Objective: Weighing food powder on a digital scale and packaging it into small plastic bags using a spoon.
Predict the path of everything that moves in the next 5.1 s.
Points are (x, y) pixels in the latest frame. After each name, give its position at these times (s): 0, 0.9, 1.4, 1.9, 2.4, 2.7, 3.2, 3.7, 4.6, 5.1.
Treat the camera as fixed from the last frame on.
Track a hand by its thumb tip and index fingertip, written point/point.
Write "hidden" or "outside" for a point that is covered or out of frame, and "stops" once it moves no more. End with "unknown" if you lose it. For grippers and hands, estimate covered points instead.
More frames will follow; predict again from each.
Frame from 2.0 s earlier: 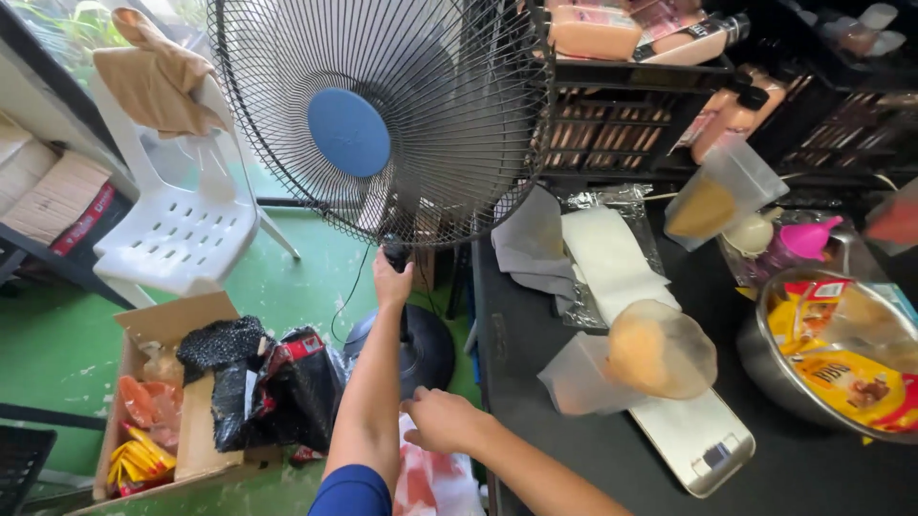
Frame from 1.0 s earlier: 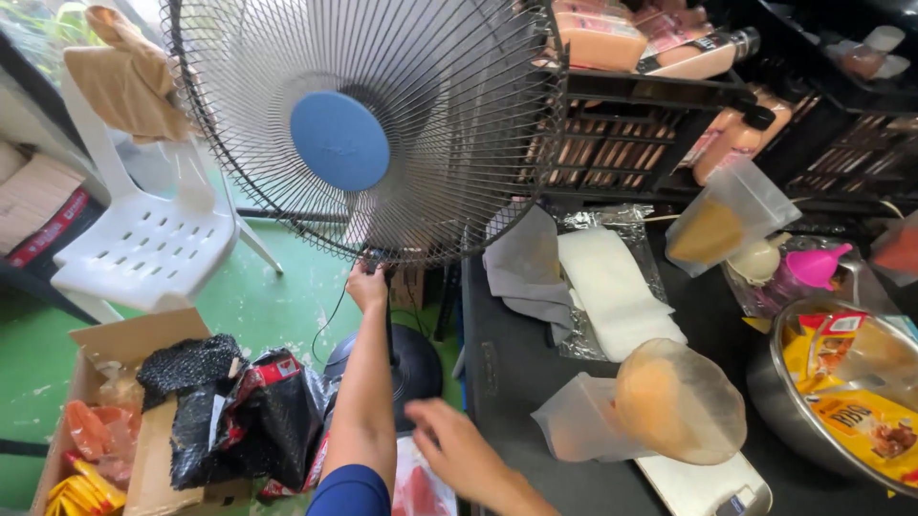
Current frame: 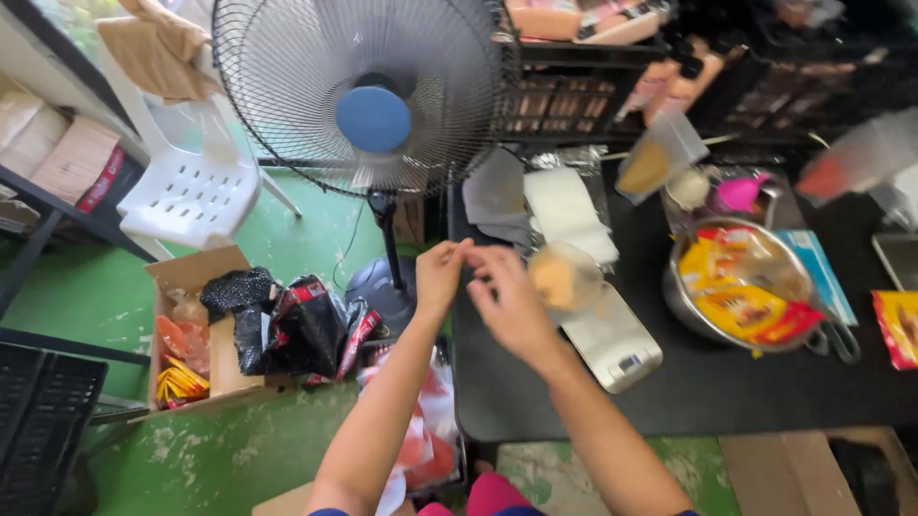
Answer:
translucent plastic funnel: (564, 278) (562, 278) (603, 256) (674, 270) (685, 264) (678, 275) (660, 259) (660, 255) (652, 261) (633, 259)
small frosted plastic pouch: (538, 310) (546, 314) (590, 316) (650, 323) (670, 313) (676, 325) (669, 312) (672, 309) (663, 318) (641, 306)
yellow and red BBQ powder packet: (714, 255) (714, 255) (714, 255) (714, 255) (714, 255) (714, 255) (714, 255) (692, 246) (776, 227) (807, 209)
left hand: (471, 243)/(473, 248) (583, 299)/(521, 268) (620, 303)/(574, 256) (692, 316)/(644, 259) (705, 302)/(648, 257) (709, 302)/(644, 271) (694, 292)/(639, 261) (696, 291)/(637, 258) (680, 297)/(626, 262) (669, 310)/(588, 257)
right hand: (473, 282)/(469, 254) (580, 248)/(560, 230) (677, 279)/(658, 276) (777, 294)/(779, 276) (639, 375)/(608, 362) (648, 381)/(612, 365) (642, 355)/(616, 336) (707, 249)/(714, 240) (783, 252)/(804, 234) (830, 236)/(823, 230)

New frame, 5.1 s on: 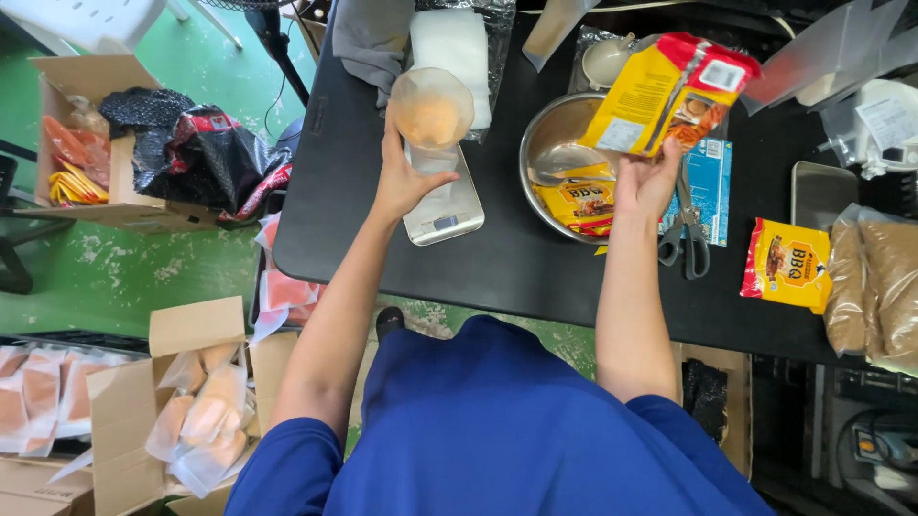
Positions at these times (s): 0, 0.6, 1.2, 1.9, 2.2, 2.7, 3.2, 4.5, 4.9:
yellow and red BBQ powder packet: (668, 97) (580, 77) (498, 64) (458, 52) (453, 54) (448, 57) (448, 61) (482, 82) (460, 70)
left hand: (464, 177)/(389, 100) (388, 115)/(350, 60) (439, 65)/(431, 58) (412, 73)/(412, 80) (410, 75)/(411, 77) (410, 75)/(414, 72) (413, 80)/(414, 80) (453, 150)/(399, 56) (453, 142)/(417, 62)
right hand: (673, 131)/(677, 126) (623, 89)/(569, 76) (516, 41)/(532, 35) (465, 58)/(497, 14) (457, 62)/(488, 8) (455, 61)/(487, 20) (454, 63)/(483, 24) (498, 54)/(526, 33) (473, 49)/(496, 15)

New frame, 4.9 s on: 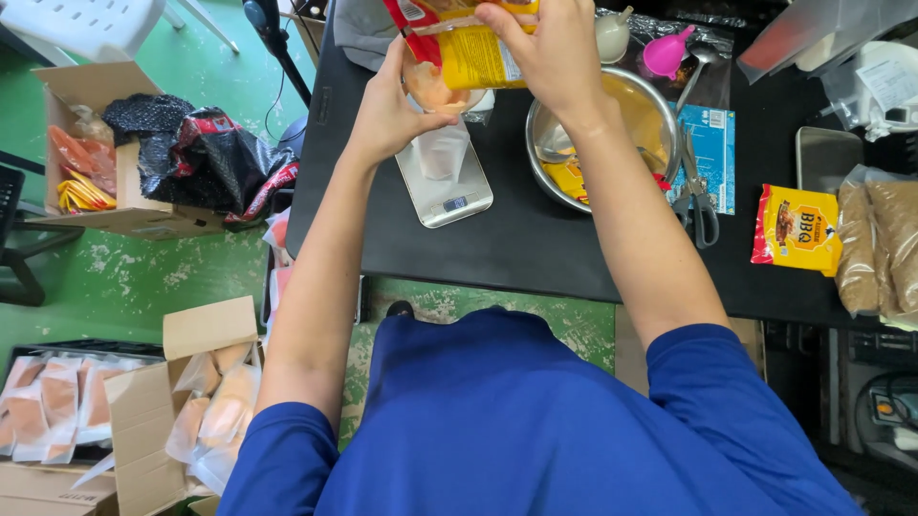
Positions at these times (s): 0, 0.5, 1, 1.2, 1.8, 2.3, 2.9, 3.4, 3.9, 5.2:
translucent plastic funnel: (438, 89) (436, 89) (432, 81) (435, 83) (436, 79) (431, 69) (435, 87) (437, 81) (432, 87) (432, 77)
yellow and red BBQ powder packet: (470, 37) (502, 49) (575, 65) (585, 63) (613, 67) (553, 57) (468, 27) (508, 40) (481, 40) (481, 34)
left hand: (464, 114)/(426, 35) (460, 122)/(414, 52) (455, 120)/(404, 53) (457, 123)/(407, 55) (458, 120)/(403, 46) (452, 113)/(398, 35) (459, 110)/(413, 39) (461, 110)/(409, 34) (458, 106)/(409, 35) (459, 107)/(405, 28)
right hand: (482, 14)/outside (530, 11)/outside (623, 35)/(616, 35) (621, 48)/(598, 55) (612, 93)/(595, 82) (590, 37)/(549, 45) (485, 18)/outside (539, 13)/(551, 8) (513, 12)/outside outside

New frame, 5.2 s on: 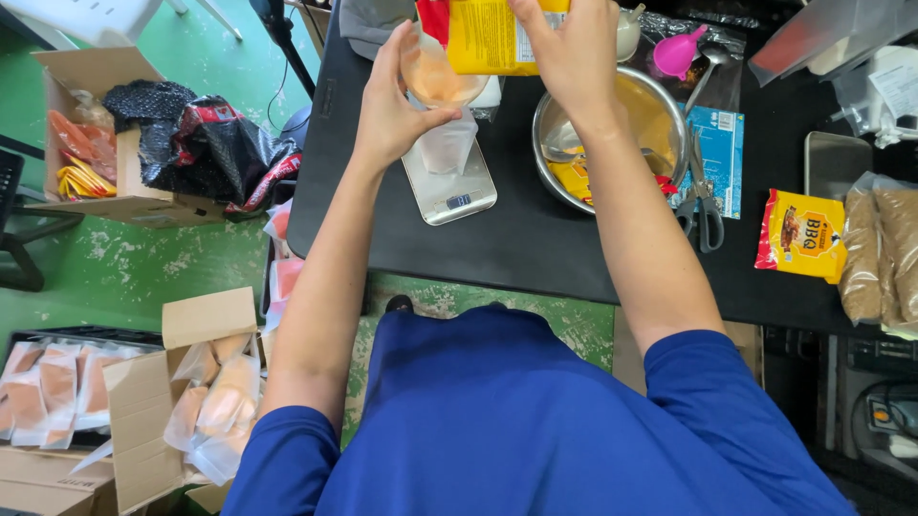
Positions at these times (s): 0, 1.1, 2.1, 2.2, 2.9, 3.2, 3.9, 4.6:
yellow and red BBQ powder packet: (491, 32) hidden hidden hidden (599, 65) (667, 74) (627, 121) (627, 121)
metal spoon: (565, 153) (565, 153) (565, 153) (565, 153) (565, 153) (565, 153) (579, 149) (484, 42)
left hand: (465, 105)/(412, 23) (465, 110)/(414, 32) (458, 106)/(404, 30) (458, 104)/(402, 30) (460, 112)/(402, 31) (456, 113)/(401, 31) (459, 114)/(400, 34) (463, 123)/(410, 44)

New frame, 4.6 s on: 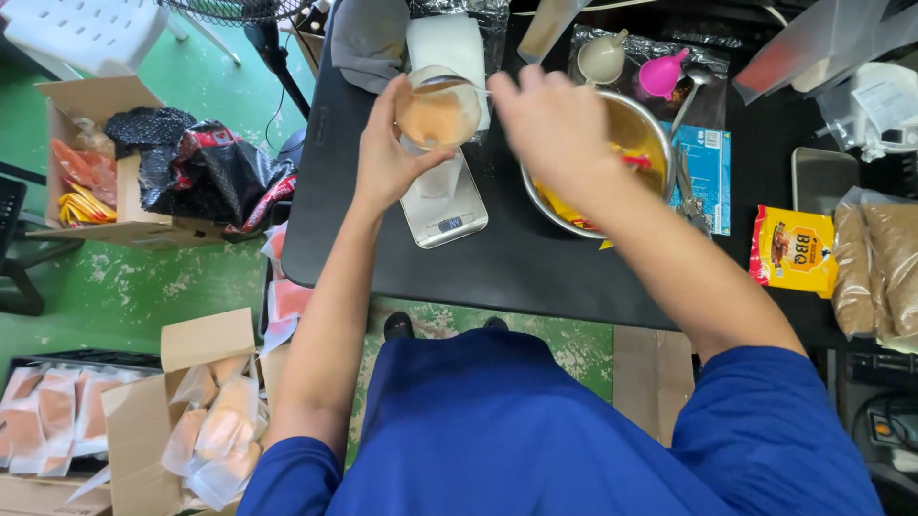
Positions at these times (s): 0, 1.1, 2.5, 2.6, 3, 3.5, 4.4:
translucent plastic funnel: (438, 110) (440, 121) (437, 126) (441, 130) (434, 135) (432, 131) (439, 126)
metal spoon: (462, 85) (453, 106) (443, 138) (442, 140) (452, 118) (478, 158) (443, 162)
left hand: (451, 150)/(398, 76) (458, 159)/(411, 90) (448, 166)/(400, 100) (448, 169)/(402, 103) (447, 174)/(394, 97) (452, 171)/(394, 98) (454, 168)/(401, 94)
right hand: (531, 116)/(515, 93) (510, 125)/(499, 115) (482, 160)/(474, 148) (480, 170)/(475, 163) (511, 154)/(491, 132) (502, 157)/(497, 149) (481, 219)/(462, 216)

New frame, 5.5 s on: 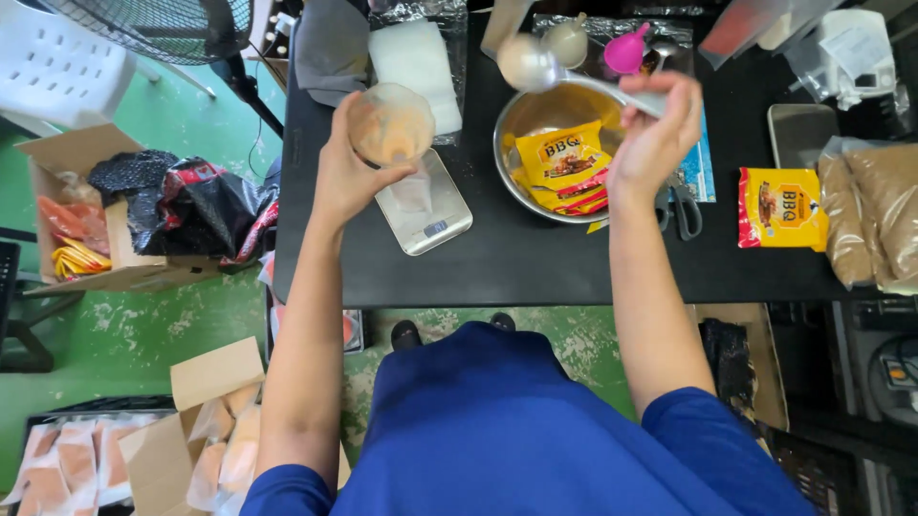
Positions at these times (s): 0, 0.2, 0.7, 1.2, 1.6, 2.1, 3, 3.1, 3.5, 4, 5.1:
yellow and red BBQ powder packet: (564, 159) (564, 159) (577, 156) (600, 141) (591, 75) (386, 70) (331, 113) (329, 119) (330, 121) (376, 86) (368, 41)
metal spoon: (574, 80) (557, 154) (527, 158) stops
right hand: (664, 88)/(639, 87) (591, 166)/(575, 162) (596, 173)/(607, 156) (628, 120)/(624, 117) (646, 47)/(640, 42) (477, 8)/outside (421, 72)/(410, 82) (422, 73)/(410, 82) (418, 87)/(409, 95) (460, 34)/(460, 29) (497, 21)/outside

